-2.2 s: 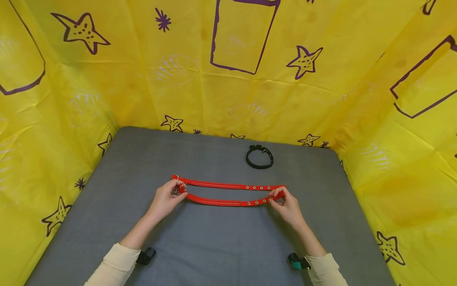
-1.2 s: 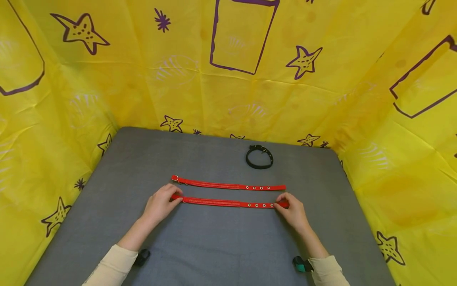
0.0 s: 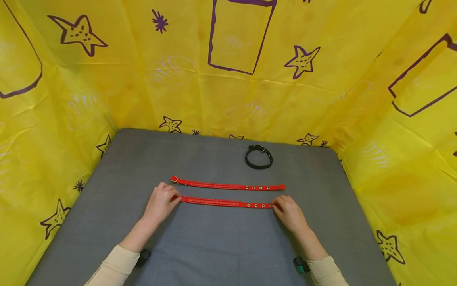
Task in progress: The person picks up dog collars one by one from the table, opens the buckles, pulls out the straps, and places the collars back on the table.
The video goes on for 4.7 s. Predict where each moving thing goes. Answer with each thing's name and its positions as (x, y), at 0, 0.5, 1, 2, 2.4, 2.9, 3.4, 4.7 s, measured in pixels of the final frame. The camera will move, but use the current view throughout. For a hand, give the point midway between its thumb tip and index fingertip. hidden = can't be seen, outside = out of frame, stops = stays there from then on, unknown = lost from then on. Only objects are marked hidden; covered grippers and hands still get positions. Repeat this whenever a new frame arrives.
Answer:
left hand: (176, 199) (176, 200) (180, 196) (226, 179) (236, 170) (242, 163) stops
right hand: (271, 208) (271, 208) (268, 205) (263, 184) (265, 176) (268, 169) (269, 164) (266, 164)

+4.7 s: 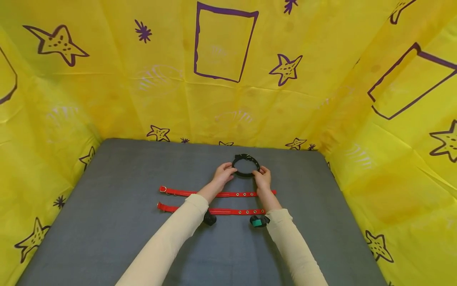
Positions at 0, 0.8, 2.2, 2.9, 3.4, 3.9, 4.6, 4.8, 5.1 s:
black dog collar: (246, 165) (236, 168) (226, 178) (224, 186) (223, 190) (222, 192) (220, 195) (220, 196) (221, 199)
left hand: (231, 167) (219, 169) (210, 181) (208, 189) (206, 193) (205, 193) (204, 194) stops
right hand: (255, 169) (245, 171) (236, 184) (238, 187) (237, 191) stops

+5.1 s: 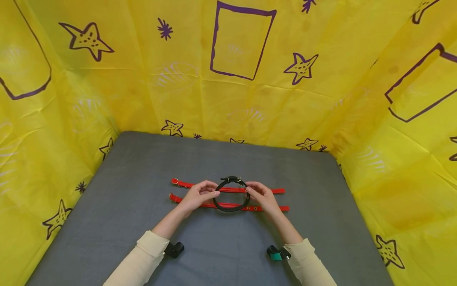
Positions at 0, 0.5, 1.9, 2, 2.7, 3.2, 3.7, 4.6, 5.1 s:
black dog collar: (231, 194) (230, 195) (228, 202) (228, 202) (228, 207) stops
left hand: (216, 192) (215, 193) (216, 194) (216, 195) (219, 200) stops
right hand: (244, 188) (243, 190) (238, 192) (237, 193) (232, 196) (231, 198) stops

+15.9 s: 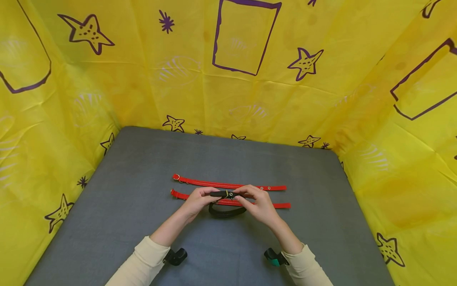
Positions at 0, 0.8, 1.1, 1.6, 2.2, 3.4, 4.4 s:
black dog collar: (227, 204) (228, 205) (228, 205) (229, 205) (229, 212) (229, 192) (232, 172)
left hand: (219, 198) (219, 197) (219, 198) (217, 198) (212, 193) (192, 168) (184, 159)
right hand: (233, 198) (230, 198) (231, 199) (237, 199) (244, 196) (267, 177) (272, 170)

